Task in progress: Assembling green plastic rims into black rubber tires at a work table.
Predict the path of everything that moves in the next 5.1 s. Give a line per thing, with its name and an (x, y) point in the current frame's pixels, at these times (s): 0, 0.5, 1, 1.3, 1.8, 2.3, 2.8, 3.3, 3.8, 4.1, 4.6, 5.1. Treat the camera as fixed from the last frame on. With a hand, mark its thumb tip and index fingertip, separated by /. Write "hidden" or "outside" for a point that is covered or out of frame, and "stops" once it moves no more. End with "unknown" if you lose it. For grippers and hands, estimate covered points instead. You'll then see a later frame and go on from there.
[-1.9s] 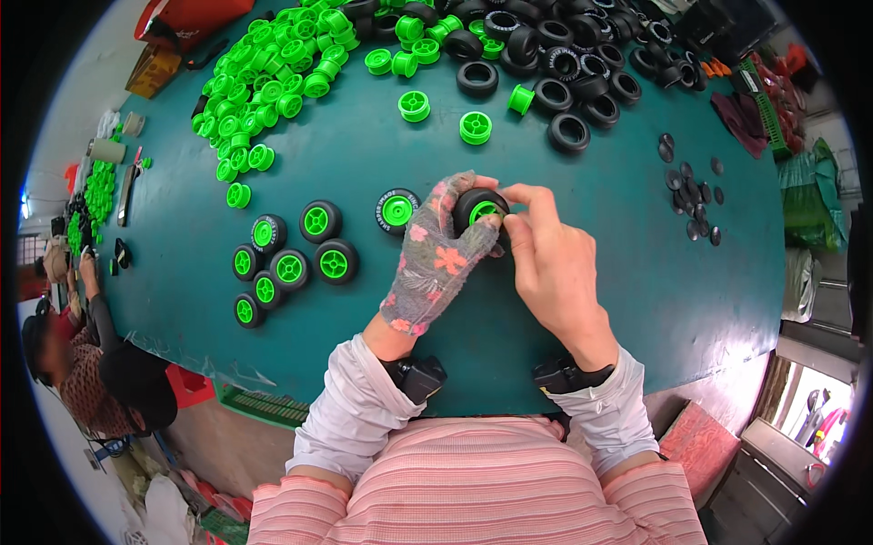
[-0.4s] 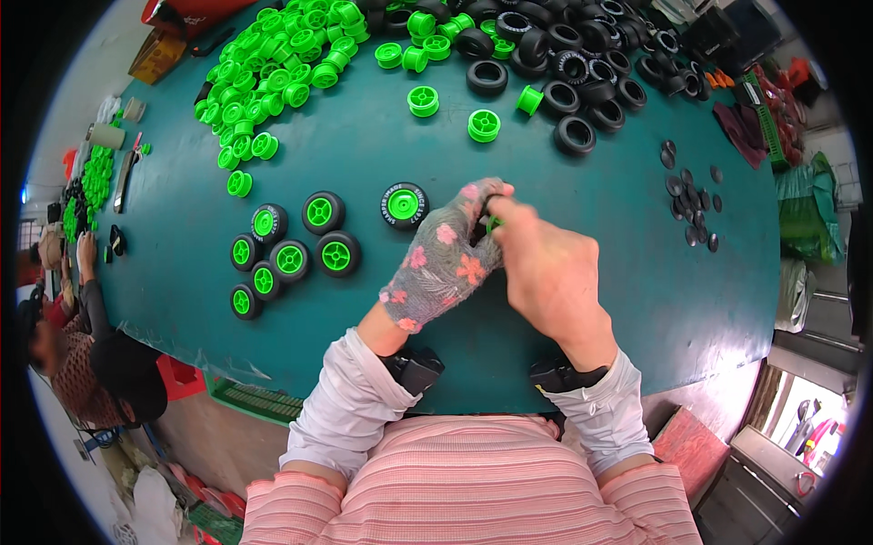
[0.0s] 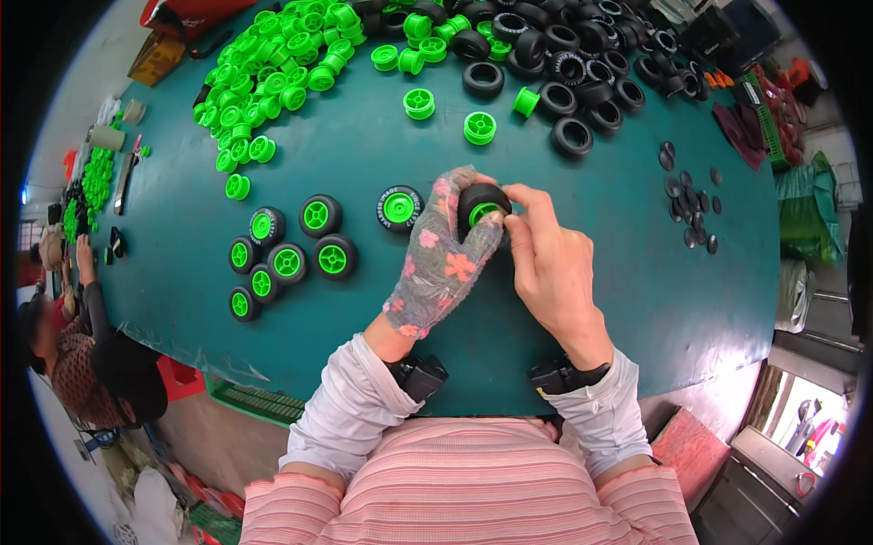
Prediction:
assembled black wheel with green rim: (483, 210) (492, 219) (491, 228) (485, 236) (498, 204) (502, 211) (501, 220) (493, 223) (560, 160) (563, 139) (533, 152) (538, 144)
yellow-handled pry tool: hidden hidden hidden hidden (554, 245) (560, 272) (551, 256) (542, 241) hidden hidden hidden hidden
left hand: (500, 216)/(486, 178) (505, 229)/(498, 185) (503, 243)/(500, 200) (505, 253)/(509, 216) (484, 201)/(492, 167) (486, 211)/(484, 180) (498, 218)/(497, 195) (485, 210)/(481, 189) (590, 372)/(612, 327) (584, 361)/(601, 318) (570, 359)/(566, 326) (556, 329)/(563, 319)
right hand: (513, 220)/(517, 192) (513, 225)/(517, 201) (517, 244)/(513, 213) (520, 249)/(505, 217) (506, 238)/(526, 191) (532, 213)/(526, 202) (515, 214)/(515, 204) (498, 225)/(509, 213) (559, 158)/(582, 154) (561, 138)/(577, 139) (526, 147)/(553, 142) (523, 152)/(553, 143)

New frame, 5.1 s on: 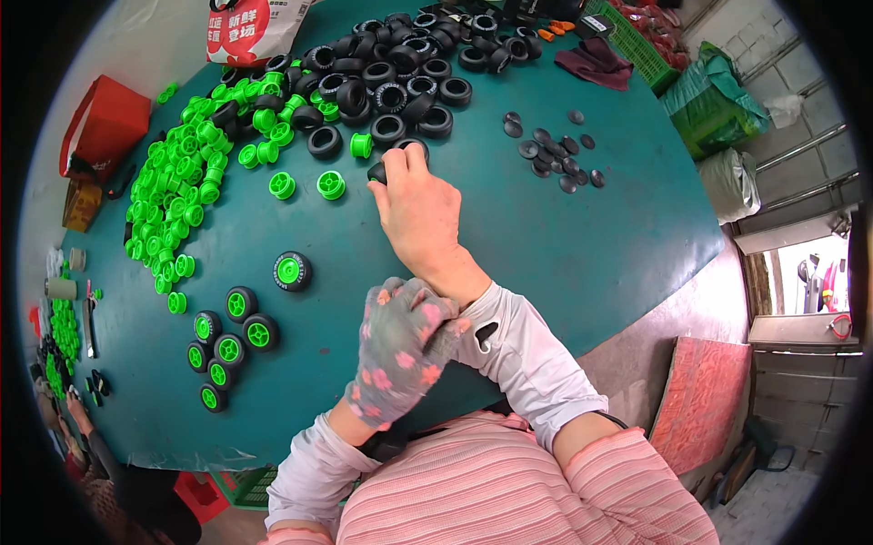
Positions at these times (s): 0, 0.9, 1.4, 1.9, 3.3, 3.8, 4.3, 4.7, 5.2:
assembled black wheel with green rim: (382, 176) (383, 171) (364, 186) (470, 108) (475, 93) (459, 108) (374, 211) (372, 233) (371, 229)
yellow-handled pry tool: hidden hidden hidden (472, 194) (488, 169) (478, 192) (427, 253) stops
left hand: (456, 324)/(451, 312) (463, 280)/(470, 257) (512, 279)/(518, 266) (465, 292)/(452, 258) (505, 339)/(494, 317) (437, 285)/(445, 247) (349, 219)/(364, 204) (347, 228)/(356, 219) (341, 233)/(355, 220)
right hand: (374, 188)/(393, 168) (376, 186)/(396, 169) (367, 202)/(381, 185) (500, 102)/(469, 110) (505, 87)/(493, 89) (496, 97)/(480, 111) (378, 194)/(382, 187) (376, 214)/(376, 211) (378, 210)/(376, 207)

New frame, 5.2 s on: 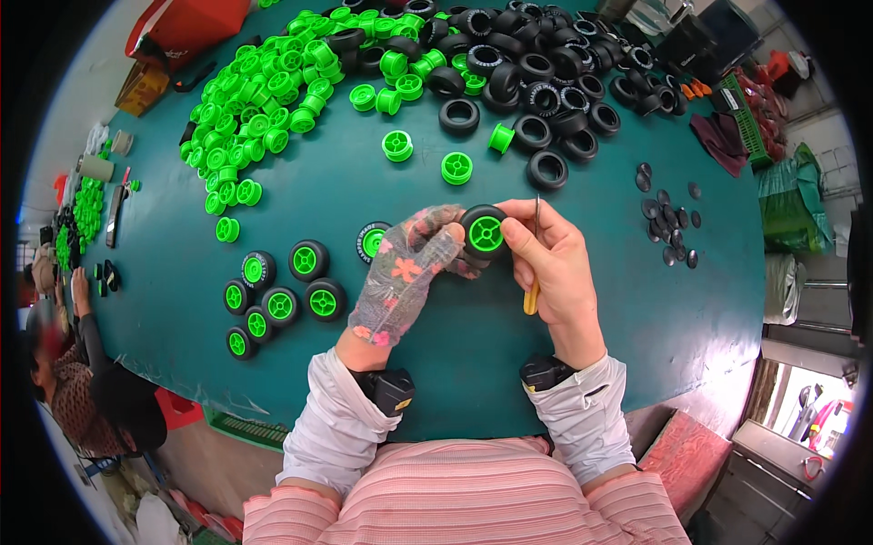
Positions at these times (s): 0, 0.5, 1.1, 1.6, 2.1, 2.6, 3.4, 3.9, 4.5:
assembled black wheel with green rim: (484, 232) (487, 222) (473, 224) (469, 239) (474, 245) (405, 258) (311, 278) stops
yellow-handled pry tool: (532, 279) (540, 274) (535, 289) (536, 285) (533, 264) (547, 293) hidden hidden (556, 293)
green plastic rim: (397, 146) (397, 146) (397, 146) (397, 146) (397, 146) (397, 146) (406, 151) (522, 235) (523, 218)
black rubber tire: (460, 117) (460, 117) (460, 117) (460, 117) (460, 117) (460, 117) (460, 117) (454, 118) (461, 217)
left hand: (462, 231)/(474, 217) (478, 252)/(463, 195) (473, 254)/(447, 194) (478, 249)/(466, 205) (481, 240)/(479, 218) (366, 259)/(346, 226) (407, 169)/(416, 126) (438, 138)/(440, 113) (430, 223)/(453, 181)
right hand: (506, 220)/(499, 212) (507, 234)/(501, 195) (494, 243)/(497, 208) (491, 243)/(495, 224) (490, 247)/(497, 235) (516, 219)/(508, 220) (511, 223)/(509, 220) (512, 231)/(530, 213) (526, 216)/(523, 208)

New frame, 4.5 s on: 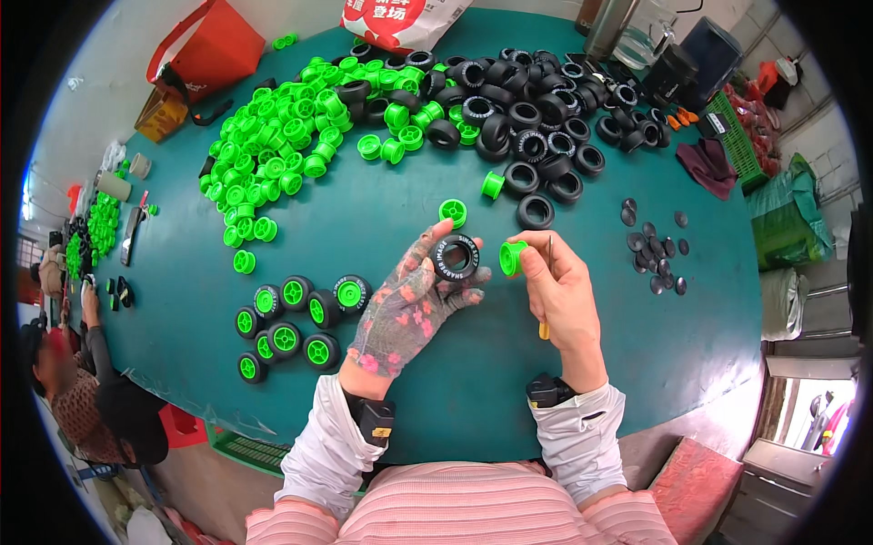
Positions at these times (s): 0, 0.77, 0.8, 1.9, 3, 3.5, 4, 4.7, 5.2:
yellow-handled pry tool: (544, 324) (521, 294) (517, 300) hidden hidden hidden (520, 323) (516, 304) (513, 289)
green plastic rim: (513, 258) (476, 279) (470, 282) (475, 272) (478, 273) hidden hidden (464, 287) (457, 275)
black rubber tire: (456, 258) (439, 277) (437, 278) (470, 273) (474, 270) (493, 271) (490, 271) (464, 285) (455, 271)
left hand: (427, 263)/(450, 225) (435, 267)/(443, 247) (433, 268)/(443, 248) (479, 277)/(476, 252) (485, 277)/(471, 243) (495, 290)/(477, 264) (486, 279)/(474, 261) (469, 294)/(458, 273) (454, 271)/(451, 254)
right hand: (515, 256)/(513, 248) (475, 298)/(477, 260) (471, 301)/(473, 262) (498, 281)/(500, 265) (491, 274)/(491, 251) (496, 263)/(501, 265) (502, 258)/(497, 258) (477, 279)/(479, 273) (471, 281)/(476, 270)

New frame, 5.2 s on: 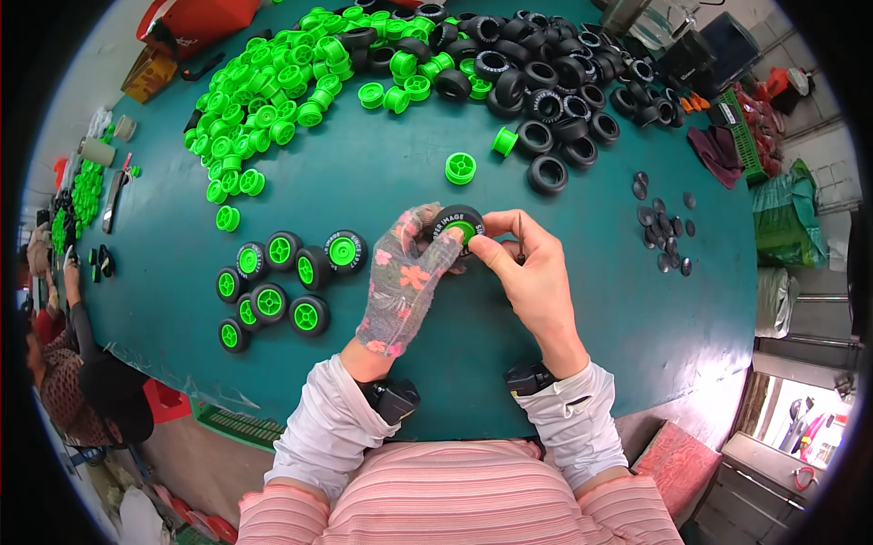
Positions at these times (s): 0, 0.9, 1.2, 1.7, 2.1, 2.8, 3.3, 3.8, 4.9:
yellow-handled pry tool: (521, 253) hidden hidden (514, 259) (517, 271) (522, 291) (530, 248) stops
green plastic rim: (460, 236) (467, 240) (464, 248) (465, 240) (472, 243) stops
black rubber tire: (458, 230) (467, 232) (466, 242) (464, 234) (471, 241) stops
left hand: (458, 230)/(454, 212) (464, 243)/(458, 212) (467, 251)/(458, 218) (466, 239)/(455, 209) (471, 251)/(463, 222) (462, 238)/(459, 219) (468, 241)/(461, 218) (459, 235)/(462, 220) (456, 236)/(461, 223)

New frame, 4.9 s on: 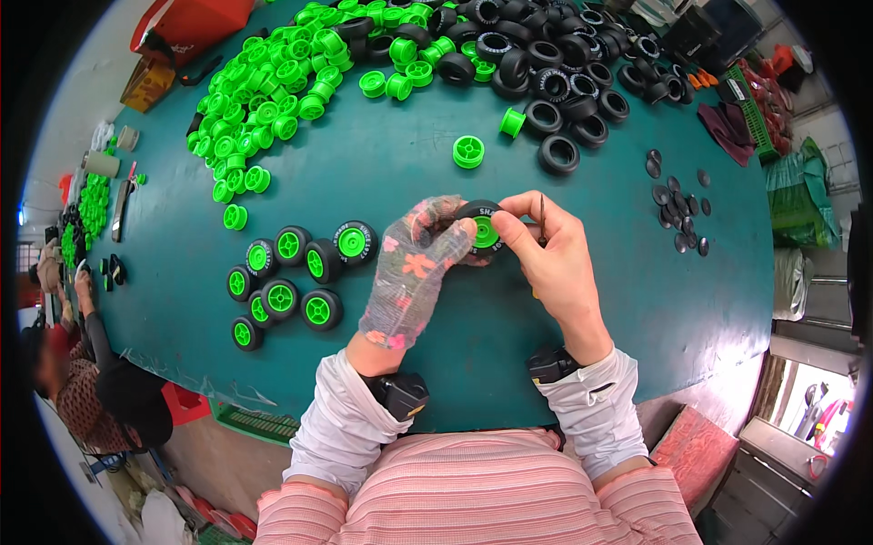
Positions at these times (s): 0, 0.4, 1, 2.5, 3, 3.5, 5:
yellow-handled pry tool: (542, 229) (542, 236) hidden (519, 282) (483, 224) (482, 227) (490, 226)
green plastic rim: (483, 230) (479, 227) (450, 202) (459, 223) (455, 220) (460, 224) (468, 224)
black rubber tire: (482, 228) (479, 224) (450, 202) (454, 216) (451, 213) (453, 217) (461, 218)
left hand: (468, 220)/(472, 207) (474, 223)/(473, 207) (447, 207)/(458, 180) (476, 229)/(458, 180) (467, 221)/(447, 177) (473, 227)/(457, 180) (479, 223)/(465, 185)
right hand: (497, 219)/(498, 220) (494, 223)/(499, 221) (501, 206)/(499, 196) (491, 230)/(477, 258) (488, 225)/(481, 237) (490, 229)/(492, 236) (494, 233)/(495, 207)

